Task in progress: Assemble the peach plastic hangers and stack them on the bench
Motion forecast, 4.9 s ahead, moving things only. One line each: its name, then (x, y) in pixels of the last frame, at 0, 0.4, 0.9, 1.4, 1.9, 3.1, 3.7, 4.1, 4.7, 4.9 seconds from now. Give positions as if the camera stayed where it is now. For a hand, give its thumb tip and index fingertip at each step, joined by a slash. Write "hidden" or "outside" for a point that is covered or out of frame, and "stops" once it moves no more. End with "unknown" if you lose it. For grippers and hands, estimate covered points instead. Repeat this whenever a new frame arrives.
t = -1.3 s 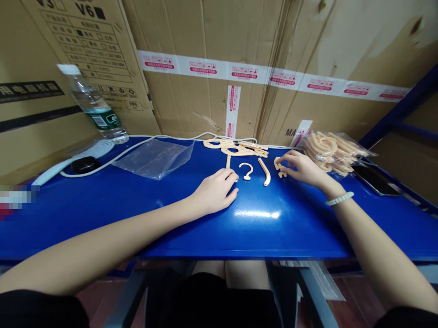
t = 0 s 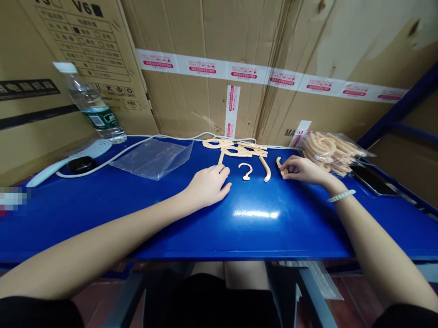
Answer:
peach folding plastic hanger: hidden hidden hidden hidden (255, 144) (252, 171) (247, 175) (223, 165) (240, 186) (234, 195)
left hand: (228, 182)/(228, 177) (231, 183)/(230, 181) (247, 202)/(250, 180) (236, 185)/(239, 173) (232, 183)/(234, 180) (243, 170)/(243, 166) (243, 177)/(244, 174) (225, 159)/(223, 161) (251, 185)/(243, 186) (253, 184)/(245, 187)
right hand: (282, 177)/(280, 172) (275, 171)/(274, 166) (265, 181)/(266, 179) (269, 166)/(269, 165) (255, 148)/(259, 147) (270, 164)/(264, 162) (258, 177)/(254, 156) (257, 191)/(255, 191) (261, 175)/(267, 170) (256, 182)/(257, 177)

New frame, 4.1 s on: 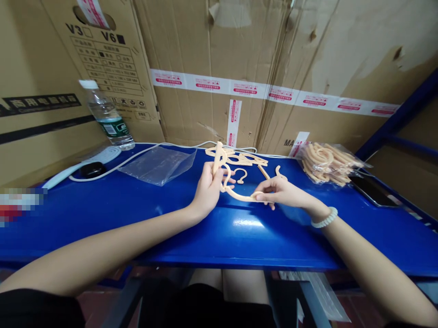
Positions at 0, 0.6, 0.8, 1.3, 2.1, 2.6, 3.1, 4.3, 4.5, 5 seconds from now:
peach folding plastic hanger: (223, 173) (239, 193) (233, 202) (230, 213) (228, 213) (227, 204) (234, 206) (235, 186) (234, 186) (225, 181)
small peach hanger strut: hidden (275, 167) (272, 173) (270, 182) (271, 190) (284, 165) (285, 177) stops
curved peach hanger arm: hidden hidden hidden hidden hidden hidden hidden (259, 178) (262, 180) (284, 166)
left hand: (225, 167)/(223, 169) (249, 192)/(241, 193) (251, 191)/(244, 194) (247, 195)/(243, 207) (246, 197)/(241, 209) (248, 190)/(247, 196) (242, 187)/(246, 186) (240, 174)/(240, 185) (237, 172)/(236, 187) (222, 170)/(227, 180)
right hand: (255, 198)/(254, 198) (259, 183)/(264, 178) (254, 189)/(255, 185) (250, 195)/(249, 198) (254, 194)/(249, 202) (266, 174)/(265, 178) (282, 175)/(280, 171) (243, 197)/(245, 199) (243, 197)/(247, 201) (265, 178)/(262, 181)

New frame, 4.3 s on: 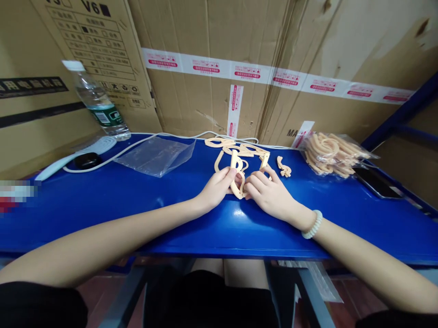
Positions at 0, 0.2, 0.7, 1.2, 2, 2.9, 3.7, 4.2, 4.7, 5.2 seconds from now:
peach folding plastic hanger: (237, 178) (236, 178) (226, 172) (237, 184) (237, 179) (236, 169) (235, 176) (230, 185) (228, 191) (223, 187)
curved peach hanger arm: (261, 169) (265, 171) (288, 156) (261, 165) (265, 166) hidden hidden (266, 169) stops
small peach hanger strut: hidden hidden hidden hidden hidden (243, 191) (267, 186) (267, 196) (267, 201) (272, 186)
left hand: (242, 166)/(242, 177) (239, 163)/(237, 178) (223, 161)/(228, 171) (242, 171)/(239, 185) (241, 174)/(242, 175) (235, 169)/(240, 161) (238, 171)/(242, 168) (236, 177)/(242, 174) (236, 179)/(235, 181) (235, 170)/(234, 174)
right hand: (245, 189)/(247, 191) (245, 188)/(248, 193) (267, 169)/(264, 172) (265, 176)/(262, 181) (261, 180)/(259, 172) (249, 193)/(240, 180) (256, 172)/(257, 178) (250, 182)/(252, 192) (248, 183)/(251, 193) (258, 171)/(256, 177)

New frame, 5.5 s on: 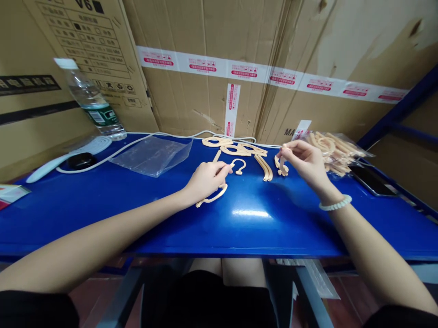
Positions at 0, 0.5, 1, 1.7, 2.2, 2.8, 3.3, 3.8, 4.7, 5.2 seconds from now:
peach folding plastic hanger: (215, 185) (215, 186) (228, 183) (237, 167) (224, 178) (219, 163) stops
peach plastic hanger hook: hidden hidden hidden hidden hidden (261, 185) (261, 177) (243, 168) stops
left hand: (231, 166)/(232, 176) (231, 164)/(232, 175) (231, 159)/(228, 166) (230, 158)/(232, 137) (246, 189)/(238, 190) (239, 180)/(237, 184) (211, 169)/(216, 172) (219, 174)/(221, 171) stops
right hand: (279, 151)/(281, 153) (285, 167)/(278, 169) (262, 175)/(254, 162) (247, 186)/(248, 184) (245, 191)/(249, 193) (245, 190)/(247, 185) (248, 181)/(248, 178) (243, 174)/(239, 170) (283, 177)/(276, 171) (282, 176)/(277, 169)

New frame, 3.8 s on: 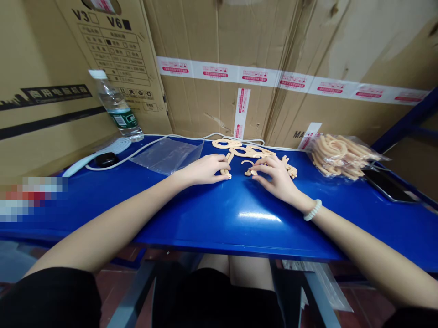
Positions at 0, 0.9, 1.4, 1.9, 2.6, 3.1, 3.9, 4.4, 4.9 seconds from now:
peach folding plastic hanger: (227, 144) (227, 144) (227, 144) (227, 144) (227, 144) (227, 144) (231, 140) (260, 126) (275, 167)
left hand: (228, 175)/(230, 172) (231, 174)/(230, 171) (230, 173)/(229, 170) (229, 173)/(230, 170) (244, 191)/(242, 190) (229, 153)/(233, 152) (226, 142)/(224, 142) (244, 137)/(244, 134) (259, 187)/(254, 174)
right hand: (252, 175)/(248, 172) (292, 180)/(284, 173) (291, 179)/(286, 172) (292, 180)/(285, 169) (291, 168)/(290, 164) (290, 159)/(289, 160) (292, 159)/(291, 161) (287, 157)/(284, 154) (273, 171)/(273, 172)

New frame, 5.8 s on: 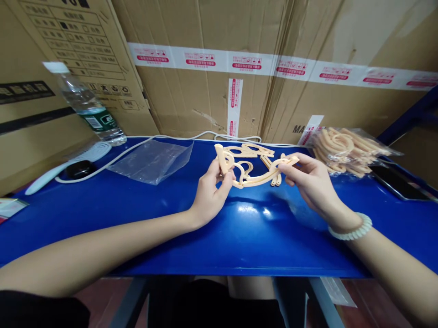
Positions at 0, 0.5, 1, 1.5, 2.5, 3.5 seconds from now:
peach folding plastic hanger: (231, 169) (245, 195) (233, 216) (231, 218) (235, 203) (236, 185)
small peach hanger strut: hidden (288, 169) (282, 183) (289, 210) (297, 169) (294, 169)
left hand: (232, 172)/(233, 169) (253, 196)/(246, 198) (251, 194)/(253, 204) (253, 193)/(246, 208) (245, 180)/(250, 178) (244, 173)/(244, 184)
right hand: (277, 165)/(280, 166) (265, 183)/(265, 177) (261, 192)/(258, 197) (269, 194)/(264, 203) (301, 165)/(294, 164) (255, 192)/(256, 199)

